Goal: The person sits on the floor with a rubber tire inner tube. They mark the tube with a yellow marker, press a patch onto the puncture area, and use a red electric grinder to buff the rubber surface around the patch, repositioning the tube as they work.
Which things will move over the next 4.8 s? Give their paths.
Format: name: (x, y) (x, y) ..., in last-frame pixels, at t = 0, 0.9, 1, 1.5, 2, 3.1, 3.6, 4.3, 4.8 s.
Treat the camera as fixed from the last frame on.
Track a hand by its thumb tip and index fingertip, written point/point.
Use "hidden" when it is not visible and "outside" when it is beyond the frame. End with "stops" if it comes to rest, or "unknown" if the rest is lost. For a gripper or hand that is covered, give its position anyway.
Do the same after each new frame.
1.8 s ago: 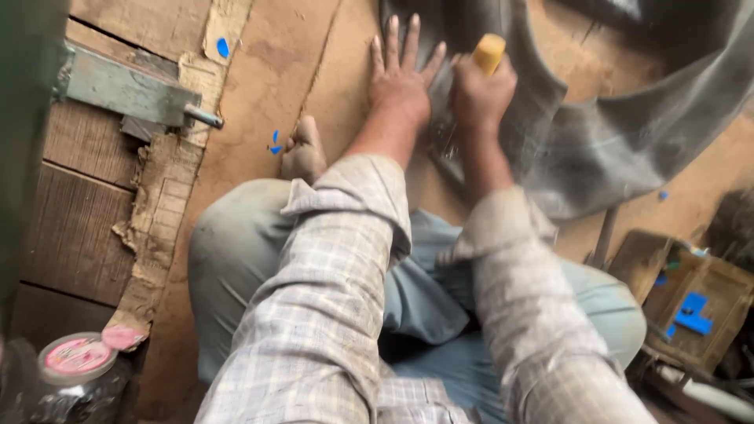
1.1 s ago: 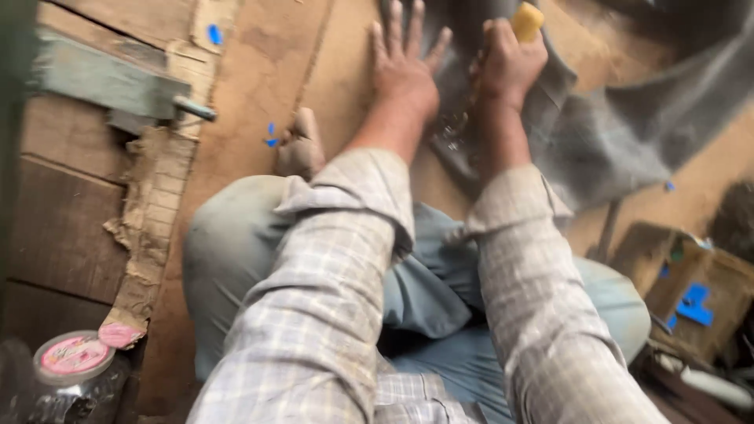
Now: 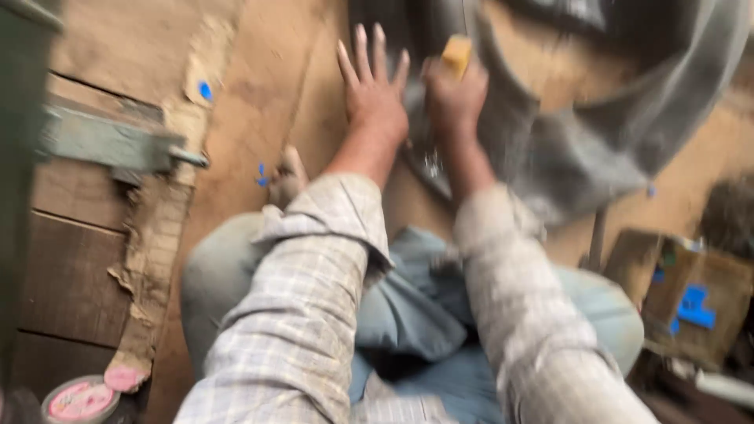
yellow-handled roller tool: (455, 59) (454, 50) (436, 76) (446, 66) (456, 61) (441, 69) (432, 72) (454, 73) (480, 70)
left hand: (404, 141)/(407, 51) (396, 124)/(379, 36) (394, 99)/(387, 41) (395, 100)/(388, 40) (398, 136)/(390, 44) (392, 133)/(388, 42) (383, 126)/(390, 46) (379, 124)/(391, 41) (390, 139)/(387, 47)
right hand: (429, 64)/(436, 61) (424, 30)/(427, 49) (412, 72)/(429, 62) (425, 72)/(453, 62) (431, 59)/(436, 68) (416, 68)/(427, 71) (407, 71)/(420, 73) (429, 68)/(438, 72) (458, 58)/(462, 70)

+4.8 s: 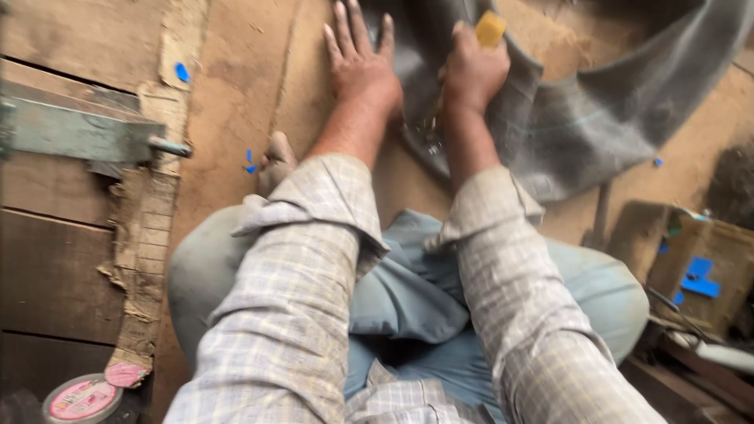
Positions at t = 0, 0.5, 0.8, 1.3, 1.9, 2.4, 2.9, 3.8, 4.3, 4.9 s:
yellow-handled roller tool: (488, 34) (480, 27) (489, 25) (447, 36) (436, 38) (444, 53) (437, 32) (438, 61) (452, 28) (469, 36)
left hand: (390, 115)/(385, 12) (389, 100)/outside (393, 96)/(388, 4) (381, 88)/(390, 4) (402, 120)/(394, 4) (368, 84)/(391, 4) (403, 109)/(396, 0) (378, 80)/(388, 2) (384, 100)/(392, 7) (385, 94)/(390, 2)
right hand: (463, 22)/(467, 36) (453, 17)/(466, 27) (462, 17)/(465, 32) (416, 39)/(430, 43) (408, 43)/(419, 43) (415, 56)/(428, 58) (408, 36)/(419, 37) (409, 65)/(419, 65) (428, 29)/(428, 41) (448, 29)/(460, 34)

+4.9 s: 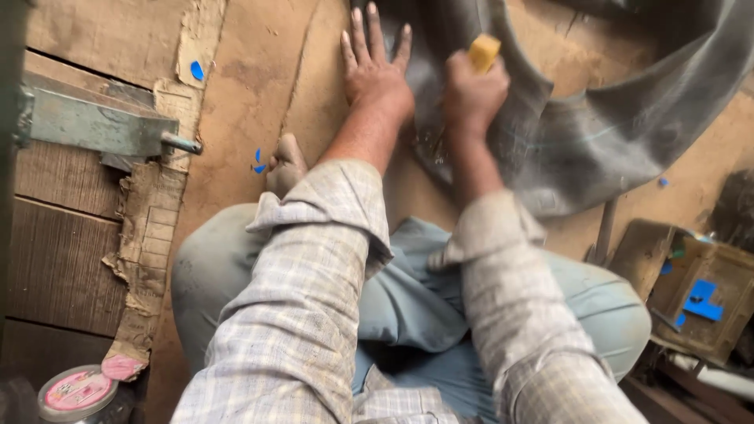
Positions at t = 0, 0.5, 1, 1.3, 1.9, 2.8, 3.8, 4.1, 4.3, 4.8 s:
black rubber inner tube: (564, 139) (563, 135) (565, 134) (566, 135) (560, 145) (566, 138) (565, 141) (568, 146) (558, 145) (542, 163)
yellow-handled roller tool: (482, 58) (463, 61) (472, 44) (460, 49) (458, 96) (451, 60) (427, 60) (436, 52) (486, 110) (611, 233)
left hand: (397, 111)/(405, 22) (404, 125)/(404, 18) (407, 128)/(404, 19) (404, 131)/(405, 20) (403, 109)/(406, 23) (399, 106)/(407, 18) (370, 95)/(407, 19) (413, 129)/(413, 18) (409, 137)/(406, 14) (436, 127)/(410, 104)
right hand: (461, 50)/(472, 55) (445, 53)/(459, 59) (448, 43)/(455, 51) (434, 50)/(449, 55) (429, 92)/(446, 78) (424, 65)/(433, 64) (402, 66)/(410, 51) (409, 56)/(419, 47) (456, 106)/(468, 113) (588, 232)/(600, 237)

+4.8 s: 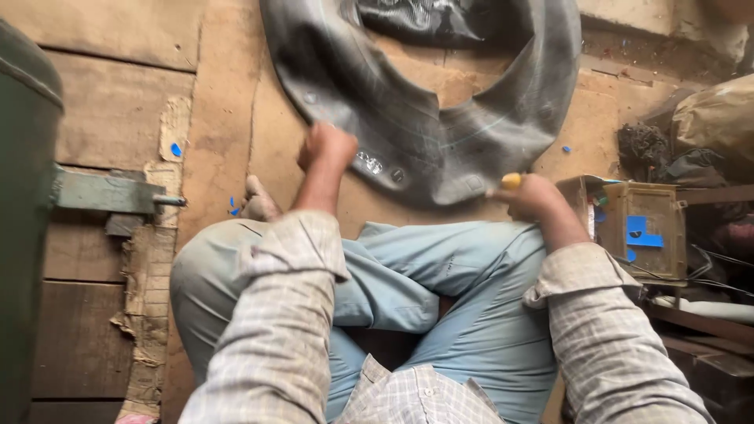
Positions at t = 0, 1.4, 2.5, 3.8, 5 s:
black rubber inner tube: (430, 144) (433, 127) (437, 126) (433, 136) (434, 120)
yellow-handled roller tool: (511, 183) (512, 208) stops
left hand: (347, 140)/(329, 133) (385, 165)/(379, 155) (384, 161)/(376, 156) stops
right hand: (489, 184)/(506, 189) (394, 163)/(394, 162) (407, 148)/(408, 149) (485, 108)/(485, 93) (410, 137)/(408, 131)

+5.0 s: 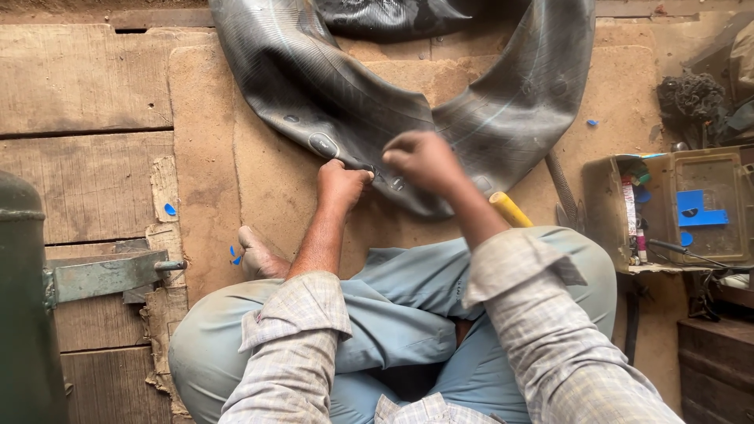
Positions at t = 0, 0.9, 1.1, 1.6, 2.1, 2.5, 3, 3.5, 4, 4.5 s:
black rubber inner tube: (412, 120) (416, 136) (423, 138) (405, 132) (416, 122) (413, 124) (413, 126) (415, 127) (400, 120) (398, 137)
left hand: (370, 174)/(362, 169) (352, 166)/(356, 164) (358, 162)/(352, 157) (355, 155)/(351, 151) (352, 150)/(353, 154) (361, 158)/(360, 163) (366, 162)/(362, 168) (367, 164)/(363, 169) (344, 163)/(345, 167) (328, 165)/(325, 170)
right hand: (384, 152)/(382, 143) (450, 94)/(451, 108) (490, 81)/(492, 92) (425, 115)/(425, 104) (382, 154)/(379, 159) (379, 157)/(373, 165) (374, 154)/(375, 170) (383, 161)/(379, 170) (414, 134)/(409, 145) (722, 98)/(723, 80)

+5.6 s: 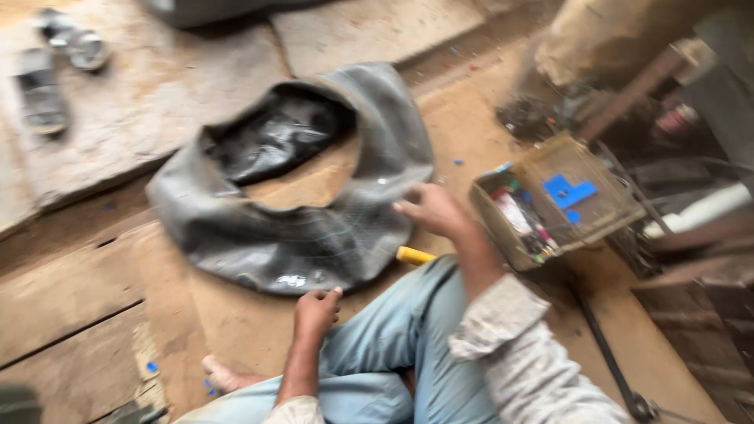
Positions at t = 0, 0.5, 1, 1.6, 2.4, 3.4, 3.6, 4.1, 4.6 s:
black rubber inner tube: (309, 236) (317, 257) (308, 259) (325, 243) (243, 260) (272, 244) (254, 240) (287, 259) (138, 313)
left hand: (338, 288)/(335, 299) (253, 294)/(248, 295) (262, 315)/(247, 313) (269, 292)/(256, 300) (176, 280)/(190, 285) (238, 220)/(194, 208) (321, 203)/(293, 168) (260, 228)/(241, 233) outside
right hand: (400, 209)/(409, 197) (467, 254)/(454, 248) unknown

